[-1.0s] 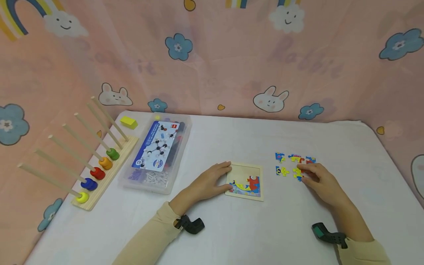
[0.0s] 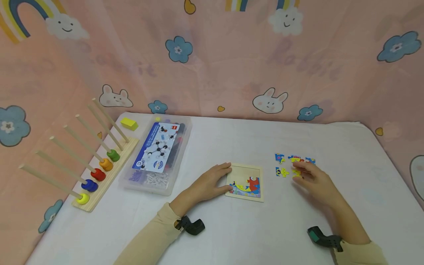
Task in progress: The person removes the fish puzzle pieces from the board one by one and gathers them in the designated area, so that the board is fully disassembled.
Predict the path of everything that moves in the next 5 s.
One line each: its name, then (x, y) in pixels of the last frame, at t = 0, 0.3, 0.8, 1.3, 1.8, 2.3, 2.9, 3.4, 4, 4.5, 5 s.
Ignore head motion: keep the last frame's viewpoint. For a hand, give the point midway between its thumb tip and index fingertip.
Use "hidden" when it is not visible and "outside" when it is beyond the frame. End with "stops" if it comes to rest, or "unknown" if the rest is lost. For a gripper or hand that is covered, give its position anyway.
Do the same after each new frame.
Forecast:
red fish-tail puzzle piece: (253, 183) (253, 183) (253, 183) (253, 183) (253, 183) (254, 183) (254, 182) (258, 177) (286, 175) (309, 173) (312, 176)
right hand: (297, 170) (289, 172) (274, 176) (259, 180) (257, 183) (257, 182) (258, 180) (263, 176) (289, 174) (313, 172) (315, 175)

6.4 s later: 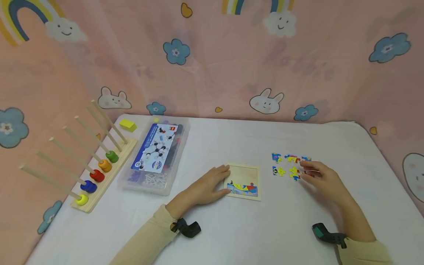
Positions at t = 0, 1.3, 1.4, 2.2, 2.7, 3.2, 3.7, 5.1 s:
blue and yellow corner puzzle piece: (231, 188) (231, 188) (231, 188) (231, 187) (231, 187) (232, 187) (232, 187) (276, 184)
right hand: (304, 168) (240, 183) (238, 184) (239, 187) (239, 186) (239, 186) (239, 186) (281, 181)

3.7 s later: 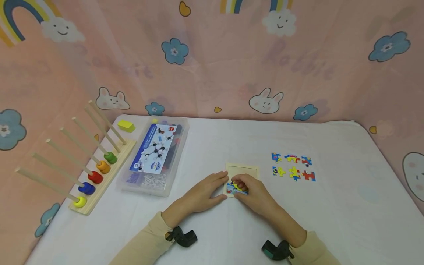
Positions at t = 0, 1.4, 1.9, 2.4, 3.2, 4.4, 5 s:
blue and yellow corner puzzle piece: (232, 188) (276, 184) (279, 186) stops
right hand: (239, 186) (282, 182) (285, 184) (285, 185) (278, 183) (244, 187) (244, 190)

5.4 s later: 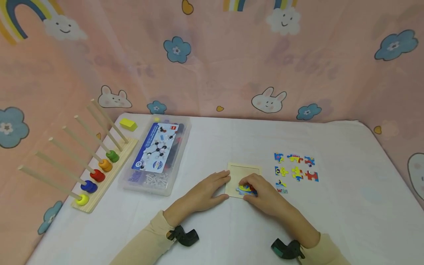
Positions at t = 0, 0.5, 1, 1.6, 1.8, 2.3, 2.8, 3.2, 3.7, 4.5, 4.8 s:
yellow and blue fish-belly puzzle piece: (244, 189) (243, 189) (247, 190) (248, 190) (249, 190) (265, 186) (293, 186) (299, 189) stops
right hand: (247, 190) (247, 189) (251, 188) (251, 190) (252, 189) (269, 185) (295, 186) (300, 189) (301, 189) (293, 186) (281, 189)

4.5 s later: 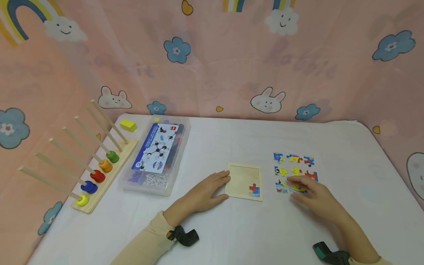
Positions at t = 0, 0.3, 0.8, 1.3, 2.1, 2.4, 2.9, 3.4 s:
red and blue corner puzzle piece: (254, 190) (254, 190) (254, 190) (254, 190) (254, 190) (254, 189) (261, 188) (290, 186)
right hand: (292, 186) (281, 189) (262, 189) (259, 190) (260, 189) (259, 189) (266, 185) (294, 184)

